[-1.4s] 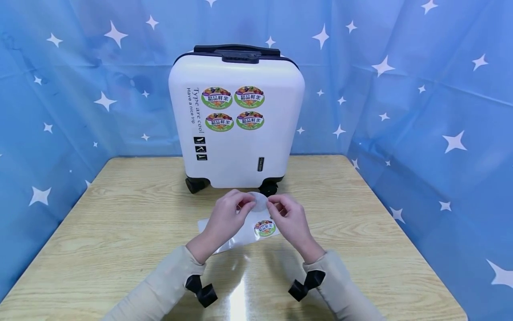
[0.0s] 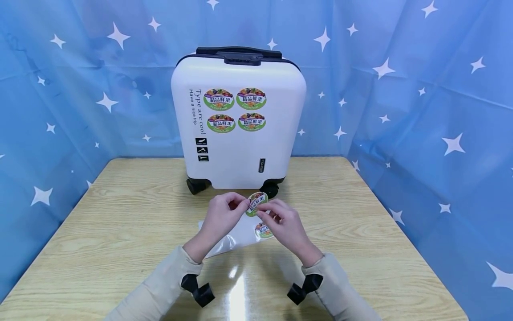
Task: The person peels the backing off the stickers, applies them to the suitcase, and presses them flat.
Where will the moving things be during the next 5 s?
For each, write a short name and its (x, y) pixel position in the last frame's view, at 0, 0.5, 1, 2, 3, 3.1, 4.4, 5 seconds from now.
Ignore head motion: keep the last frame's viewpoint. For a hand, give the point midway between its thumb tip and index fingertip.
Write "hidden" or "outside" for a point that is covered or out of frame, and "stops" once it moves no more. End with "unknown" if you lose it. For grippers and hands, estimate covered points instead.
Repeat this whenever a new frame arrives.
oval fruit sticker: (256, 203) (252, 209) (250, 212) (242, 199) (231, 184) (231, 183) (223, 159) (221, 150)
left hand: (255, 203) (251, 210) (248, 211) (238, 199) (227, 184) (227, 182) (219, 156) (217, 147)
right hand: (264, 212) (274, 203) (269, 208) (260, 200) (250, 184) (249, 184) (240, 158) (238, 148)

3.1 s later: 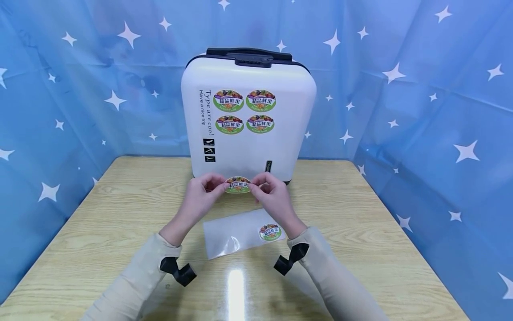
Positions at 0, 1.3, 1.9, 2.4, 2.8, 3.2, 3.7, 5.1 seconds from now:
oval fruit sticker: (238, 185) (232, 160) (230, 151) (228, 148) (229, 146) stops
left hand: (234, 184) (227, 157) (225, 148) (225, 144) (226, 143) (225, 142) (223, 144) (232, 142)
right hand: (257, 186) (248, 160) (246, 150) (246, 147) stops

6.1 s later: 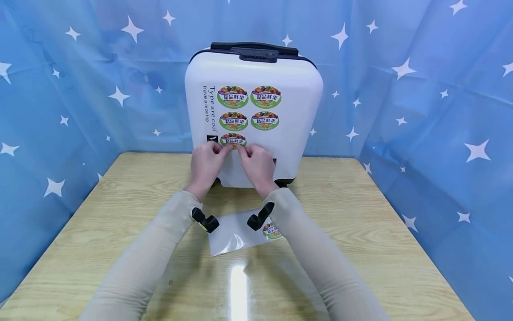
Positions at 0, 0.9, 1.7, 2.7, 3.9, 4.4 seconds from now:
left hand: (234, 149) (228, 151) (228, 160) (238, 178) (250, 207) (257, 222)
right hand: (246, 152) (249, 156) (255, 163) (267, 176) (282, 205) (284, 220)

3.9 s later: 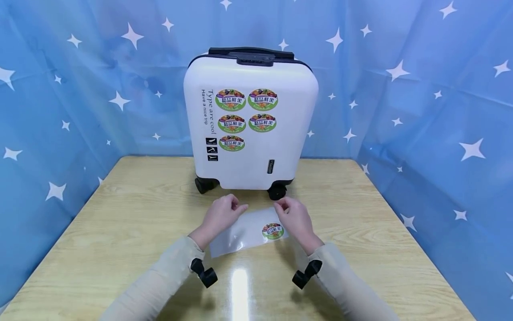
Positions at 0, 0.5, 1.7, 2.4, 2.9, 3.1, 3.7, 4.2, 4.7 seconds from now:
white sticker backing sheet: (245, 231) (245, 231) (243, 231) (250, 223) (256, 219) (258, 219) (262, 222) stops
left hand: (249, 208) (256, 222) (265, 244) (267, 232) (268, 230) (268, 229) (270, 228) stops
right hand: (281, 206) (282, 220) (279, 233) (277, 227) (271, 227) (271, 226) stops

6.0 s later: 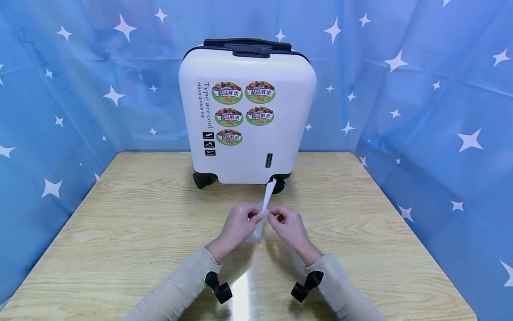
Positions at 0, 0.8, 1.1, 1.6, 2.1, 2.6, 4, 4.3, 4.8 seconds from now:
oval fruit sticker: (266, 215) (271, 212) (276, 212) (286, 210) (289, 203) (292, 199) (267, 207) (263, 211) (261, 208)
left hand: (269, 216) (265, 216) (262, 217) (259, 220) (259, 225) (260, 230) (264, 203) stops
right hand: (274, 214) (287, 213) (293, 212) (303, 209) (305, 205) (309, 203) (282, 211) (276, 216) (270, 219)

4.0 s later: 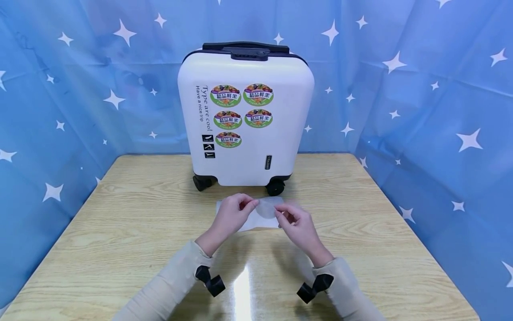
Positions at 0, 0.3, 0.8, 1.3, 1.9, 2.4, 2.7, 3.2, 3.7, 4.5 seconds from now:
oval fruit sticker: (267, 209) (263, 213) (260, 210) (259, 219) (259, 223) (260, 221) (263, 212) (266, 204) (264, 197) (261, 183)
left hand: (263, 204) (263, 205) (261, 207) (264, 213) (266, 216) (262, 214) (260, 213) (262, 204) (260, 197) (258, 181)
right hand: (281, 213) (275, 218) (270, 221) (277, 213) (275, 218) (276, 218) (280, 212) (284, 205) (281, 199) (279, 185)

